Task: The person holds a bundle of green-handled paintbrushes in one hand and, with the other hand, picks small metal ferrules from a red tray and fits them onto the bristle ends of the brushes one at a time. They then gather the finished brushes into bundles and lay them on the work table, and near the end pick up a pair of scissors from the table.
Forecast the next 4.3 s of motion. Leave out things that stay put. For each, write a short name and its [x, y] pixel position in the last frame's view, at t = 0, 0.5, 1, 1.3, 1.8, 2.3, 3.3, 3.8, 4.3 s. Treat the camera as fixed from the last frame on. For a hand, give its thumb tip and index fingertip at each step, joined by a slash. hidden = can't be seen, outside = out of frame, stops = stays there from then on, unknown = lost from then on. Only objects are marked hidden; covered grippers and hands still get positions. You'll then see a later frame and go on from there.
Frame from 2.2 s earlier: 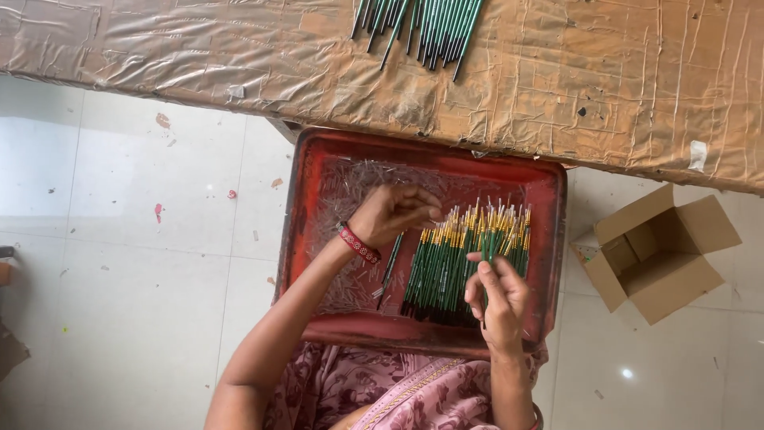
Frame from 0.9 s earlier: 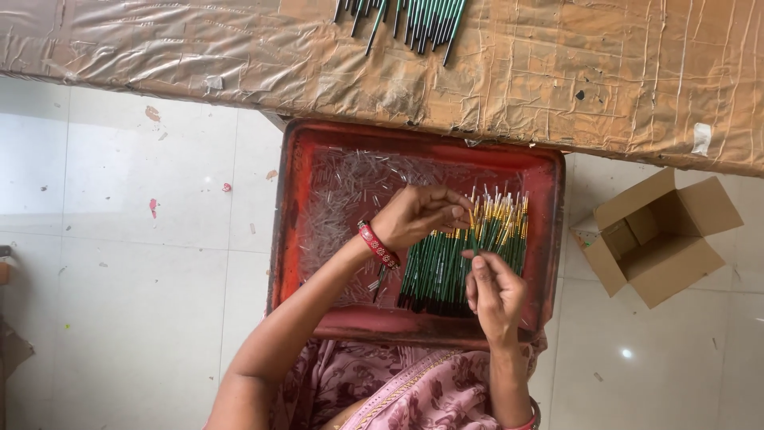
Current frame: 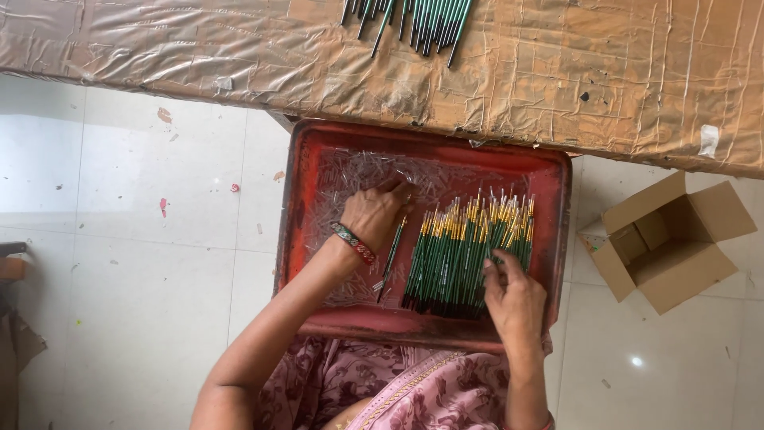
large bundle of green paintbrushes: [449, 256] [455, 252] [465, 240] [467, 240] [483, 254] [431, 274] [450, 243] [445, 249] [445, 254]
single green paintbrush: [393, 253] [418, 247] hidden hidden hidden hidden hidden hidden hidden
left hand: [406, 207]/[405, 192] [427, 256]/[408, 247] [432, 262]/[428, 256] [427, 262]/[435, 266] [457, 286]/[474, 201] [445, 293]/[460, 217] [446, 256]/[455, 200] [479, 285]/[445, 182] [470, 266]/[442, 217]
right hand: [488, 262]/[493, 250] [458, 261]/[505, 244] [443, 271]/[478, 238] [471, 262]/[481, 237] [452, 267]/[463, 238] [426, 274]/[427, 238] [439, 242]/[445, 229] [436, 255]/[424, 220] [434, 244]/[425, 232]

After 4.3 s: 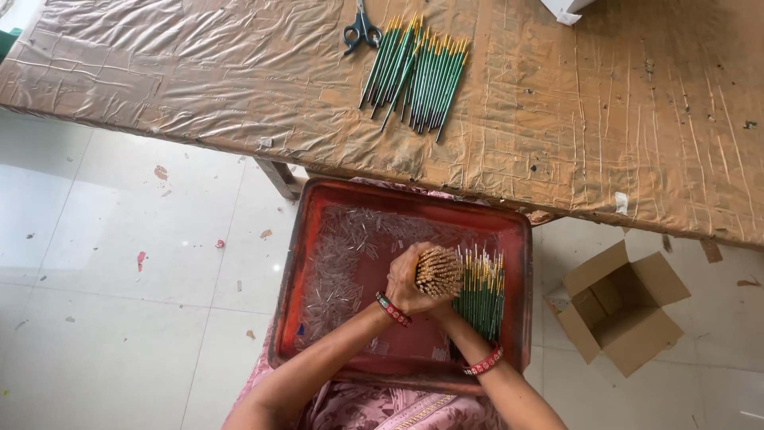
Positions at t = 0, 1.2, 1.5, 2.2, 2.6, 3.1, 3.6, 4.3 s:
large bundle of green paintbrushes: [437, 274] [443, 256] [434, 262] [461, 252] [464, 243] [438, 260] [413, 240] [506, 292]
left hand: [456, 289]/[433, 245] [451, 274]/[437, 209] [444, 237]/[444, 222] [406, 194]/[417, 194] [454, 259]/[448, 198] [459, 276]/[435, 227] [436, 250]/[427, 225] [479, 280]/[504, 290]
right hand: [419, 281]/[410, 271] [425, 285]/[409, 253] [398, 266]/[402, 251] [423, 286]/[421, 266] [440, 271]/[434, 254] [429, 269]/[419, 257] [406, 278]/[423, 257] [432, 355]/[450, 354]

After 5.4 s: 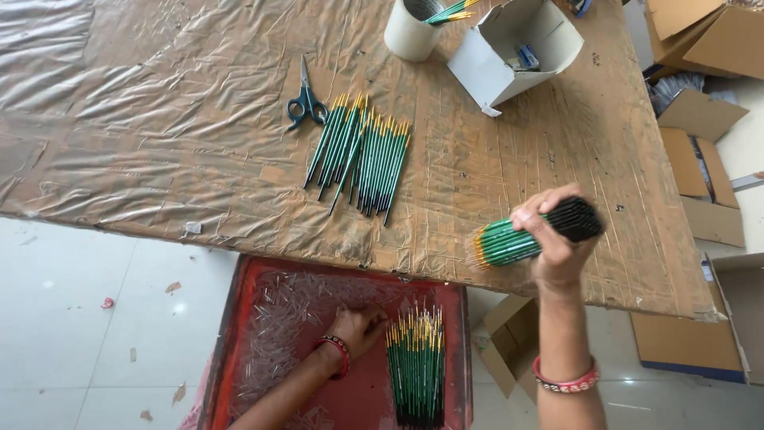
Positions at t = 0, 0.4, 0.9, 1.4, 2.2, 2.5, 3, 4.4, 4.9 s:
large bundle of green paintbrushes: [531, 235] [523, 238] [637, 272] [566, 244] [636, 257] [523, 231] [472, 338] [505, 210] [507, 207]
left hand: [386, 323]/[383, 317] [383, 325]/[382, 319] [380, 322]/[378, 317] [381, 322]/[380, 316] [382, 319]/[382, 314] [398, 320]/[391, 319] [467, 283]/[516, 325] [498, 206]/[478, 204] [497, 197]/[452, 210]
right hand: [534, 211]/[553, 210] [540, 230]/[573, 225] [594, 247]/[625, 238] [565, 235]/[593, 232] [631, 253]/[671, 254] [496, 216]/[522, 211] [435, 352]/[454, 359] [462, 227]/[479, 199] [467, 227]/[487, 197]

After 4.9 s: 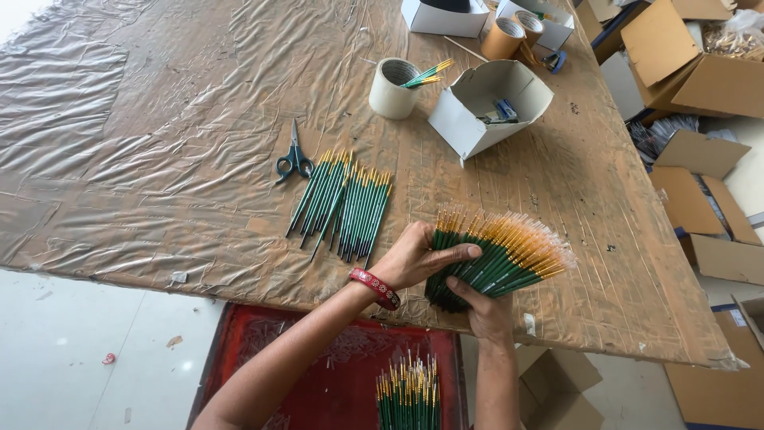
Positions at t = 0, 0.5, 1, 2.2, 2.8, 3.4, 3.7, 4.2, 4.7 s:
large bundle of green paintbrushes: [487, 263] [479, 262] [478, 259] [468, 252] [459, 237] [491, 199] [490, 207] [491, 214] [459, 206]
left hand: [475, 254]/[437, 266] [479, 283]/[472, 255] [477, 274]/[475, 244] [475, 270]/[471, 243] [475, 280]/[463, 241] [465, 268]/[457, 226] [461, 263]/[453, 222] [452, 244]/[443, 217] [437, 309]/[427, 302]
right hand: [453, 281]/[470, 253] [449, 287]/[463, 264] [454, 282]/[472, 257] [461, 287]/[466, 246] [457, 267]/[467, 236] [469, 216]/[518, 182] [467, 221]/[520, 184] [504, 203]/[531, 187] [412, 383]/[430, 357]

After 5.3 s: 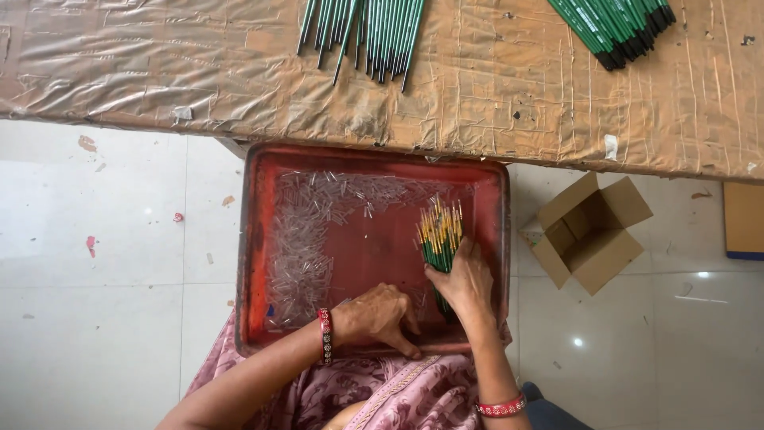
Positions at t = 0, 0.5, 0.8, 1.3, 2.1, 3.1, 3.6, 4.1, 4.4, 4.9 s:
smaller bundle of green paintbrushes: [443, 253] [451, 264] [451, 260] [441, 251] [442, 227] [464, 222] [431, 230] [427, 229] [420, 224] [436, 261]
left hand: [414, 358]/[413, 332] [412, 296]/[411, 289] [401, 214]/[400, 194] [455, 292]/[457, 215] [433, 250]/[439, 215] [402, 205]/[390, 164] [459, 248]/[433, 201] [442, 233]/[428, 207] [437, 234]/[424, 206] [446, 265]/[458, 215]
right hand: [428, 267]/[468, 238] [439, 274]/[463, 252] [440, 274]/[464, 248] [421, 250]/[427, 235] [428, 238]/[427, 232] [419, 230]/[425, 220] [414, 234]/[400, 222] [399, 242]/[408, 227] [394, 244]/[398, 228] [407, 328]/[415, 326]

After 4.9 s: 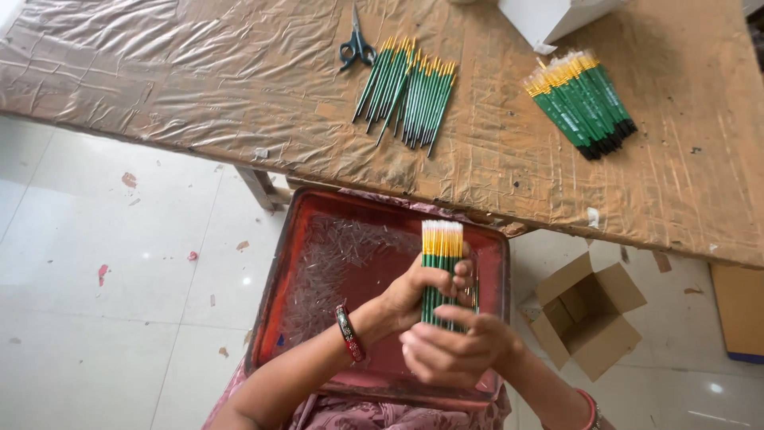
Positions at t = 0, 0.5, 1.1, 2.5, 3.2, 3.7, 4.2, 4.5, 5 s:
smaller bundle of green paintbrushes: [442, 281] [577, 265] [589, 187] [603, 202] [575, 189] [594, 165] [564, 166] [516, 228] [510, 206]
left hand: [449, 292]/[460, 251] [490, 282]/[510, 288] [458, 322]/[450, 312] [455, 318]/[447, 307] [493, 324]/[482, 321] unknown
right hand: [415, 347]/[422, 342] [487, 333]/[505, 327] [581, 153]/[598, 164] [585, 180]/[613, 181] [551, 165]/[576, 166] [560, 143]/[580, 148] [548, 148]/[570, 154] [482, 222]/[500, 231] [452, 280]/[478, 270]

